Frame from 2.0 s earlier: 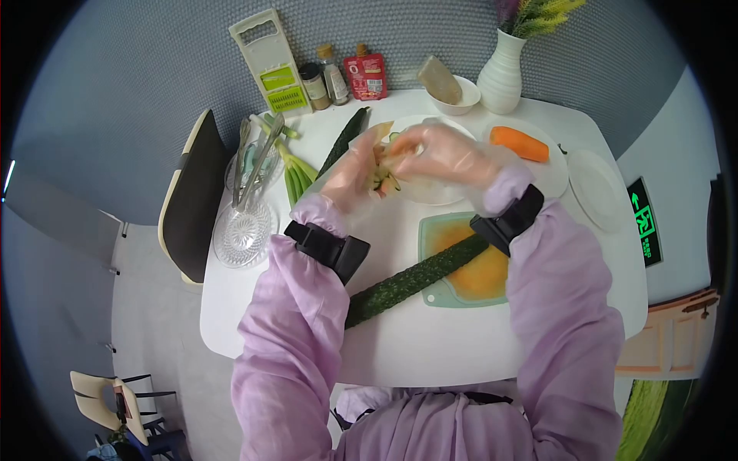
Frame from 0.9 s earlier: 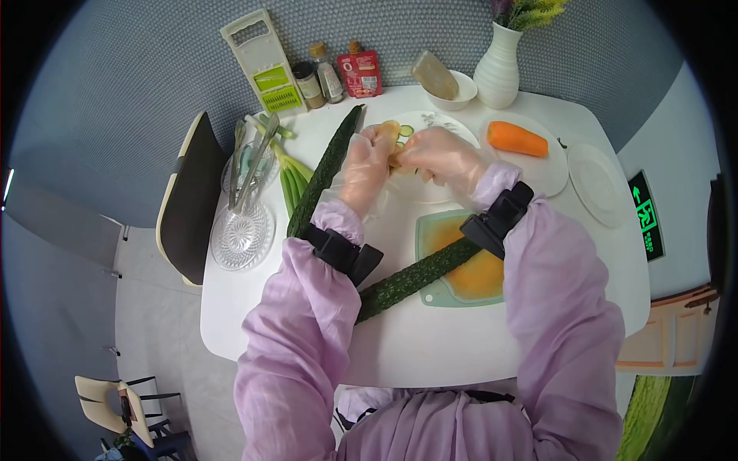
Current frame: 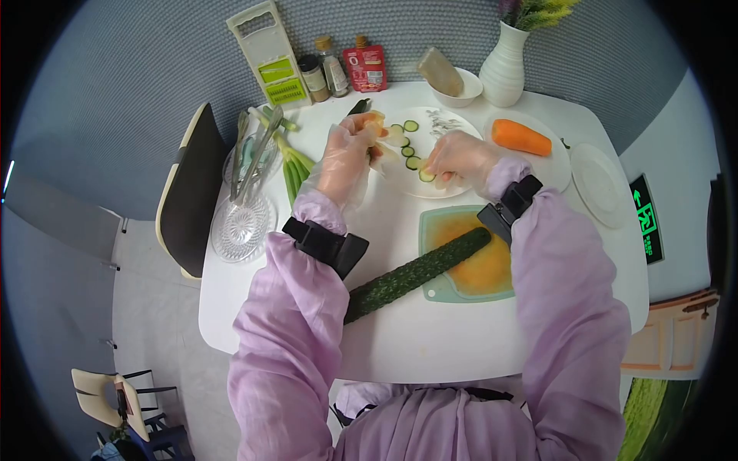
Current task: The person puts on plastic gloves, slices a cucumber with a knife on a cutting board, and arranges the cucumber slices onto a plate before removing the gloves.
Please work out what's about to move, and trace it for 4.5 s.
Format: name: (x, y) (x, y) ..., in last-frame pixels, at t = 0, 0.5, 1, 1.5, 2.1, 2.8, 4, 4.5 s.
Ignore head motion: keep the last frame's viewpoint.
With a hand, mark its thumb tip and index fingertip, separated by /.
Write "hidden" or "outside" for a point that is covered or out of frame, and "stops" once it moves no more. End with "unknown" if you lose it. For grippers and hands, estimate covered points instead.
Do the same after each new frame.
round cucumber slice: hidden hidden (370, 160) (403, 160) (413, 149) (418, 137) stops
left hand: (374, 129)/(378, 118) (382, 131)/(387, 127) (354, 106)/(386, 140) (381, 123)/(415, 143) (403, 160)/(413, 160) (381, 172)/(380, 176) (390, 176)/(394, 180) (393, 172)/(399, 175)
right hand: (428, 170)/(429, 169) (428, 173)/(433, 174) (429, 137)/(434, 137) (410, 165)/(406, 160) (418, 148)/(415, 141) (430, 135)/(441, 140) (426, 127)/(431, 135) (416, 147)/(420, 151)

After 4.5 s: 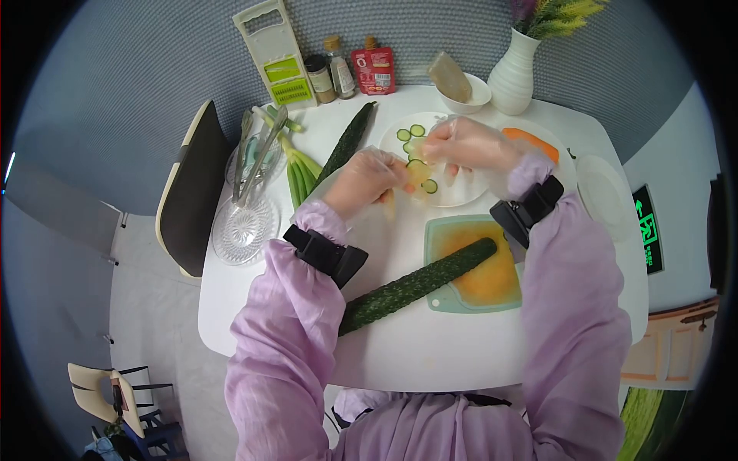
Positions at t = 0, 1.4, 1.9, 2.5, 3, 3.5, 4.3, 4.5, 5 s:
round cucumber slice: hidden (386, 170) (420, 169) (438, 166) stops
left hand: (401, 180)/(407, 182) (388, 190)/(396, 175) (423, 184)/(416, 200) (397, 178)/(400, 185) (396, 184)/(396, 194) (443, 269)/(418, 248) (447, 278)/(414, 268) (445, 278)/(413, 269) (444, 288)/(425, 284)
right hand: (426, 155)/(429, 159) (432, 144)/(438, 150) (425, 169)/(428, 170) (447, 164)/(464, 171) (445, 159)/(461, 168) (494, 179)/(505, 190) (428, 143)/(428, 137) (437, 147)/(431, 142) (485, 156)/(487, 160)

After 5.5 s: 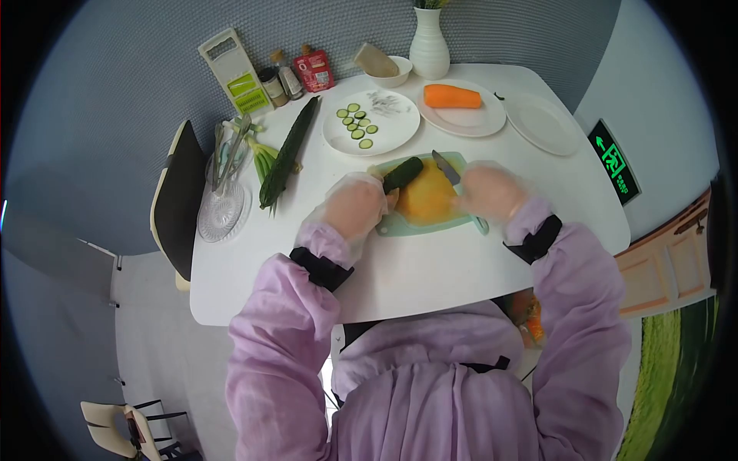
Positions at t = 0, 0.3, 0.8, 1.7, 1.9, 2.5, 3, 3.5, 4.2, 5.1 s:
small knife with a pale green handle: (460, 188) (462, 178) (463, 160) (474, 150) (476, 149) (477, 158) (467, 186) (451, 173) stops
round cucumber slice: hidden (442, 164) (442, 164) (444, 165) (445, 164) (433, 152) (421, 141) (393, 128) (379, 134) (377, 132)
round cucumber slice: hidden (450, 173) (450, 173) (450, 173) (450, 173) (437, 158) (423, 144) (391, 126) (341, 128) (353, 134)
left hand: (390, 197)/(374, 193) (400, 193)/(392, 181) (404, 189)/(390, 176) (442, 161)/(443, 155) (440, 160)/(442, 154) (450, 172)/(451, 167) (420, 149)/(419, 149) (394, 137)/(396, 138) (338, 132)/(341, 143) (350, 140)/(351, 147)
right hand: (457, 204)/(477, 197) (469, 201)/(479, 195) (466, 172)/(475, 176) (478, 156)/(483, 157) (482, 156)/(485, 153) (482, 163)/(489, 161) (471, 198)/(479, 187) (418, 137)/(419, 136) (393, 132)/(398, 134) (398, 133)/(405, 134)

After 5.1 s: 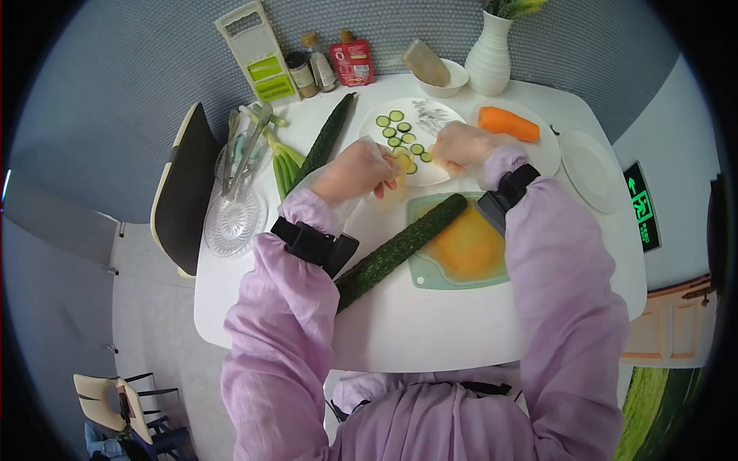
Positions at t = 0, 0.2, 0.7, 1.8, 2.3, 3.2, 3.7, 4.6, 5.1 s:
small knife with a pale green handle: (495, 213) (495, 213) (495, 213) (495, 213) (495, 213) (495, 213) (512, 237) (510, 213) (501, 207)
round cucumber slice: (401, 163) (397, 163) (398, 164) (431, 172) stops
left hand: (397, 170)/(396, 177) (392, 172)/(391, 177) (392, 172)/(392, 177) (387, 164)/(388, 166) (390, 165)/(389, 170) (389, 203)/(368, 205) (434, 247)/(419, 227) (449, 240)/(441, 222) (458, 232)/(440, 214)
right hand: (449, 163)/(458, 167) (451, 167)/(450, 163) (433, 152)/(441, 155) (440, 170)/(459, 176) (450, 173)/(456, 175) (454, 152)/(468, 161) (519, 250)/(531, 245) (516, 234)/(515, 229) (506, 225)/(500, 218)

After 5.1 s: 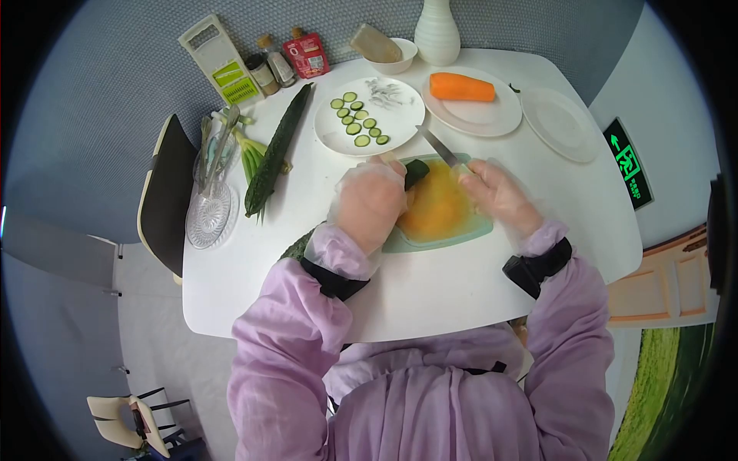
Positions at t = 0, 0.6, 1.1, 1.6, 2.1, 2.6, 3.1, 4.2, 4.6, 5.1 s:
small knife with a pale green handle: (458, 165) (458, 171) (452, 183) (449, 158) (448, 175) (446, 180) (443, 179) (451, 188) (454, 193) (457, 181)
left hand: (411, 193)/(390, 177) (419, 202)/(407, 181) (414, 194)/(396, 176) (416, 186)/(396, 170) (413, 189)/(399, 161) (411, 190)/(398, 178) stops
right hand: (459, 178)/(455, 174) (464, 186)/(468, 190) (459, 200)/(466, 202) (461, 181)/(467, 176) (461, 195)/(468, 200) (460, 198)/(465, 202) (459, 196)/(466, 200) (463, 204)/(466, 205) (468, 214)/(464, 210) (478, 209)/(470, 205)

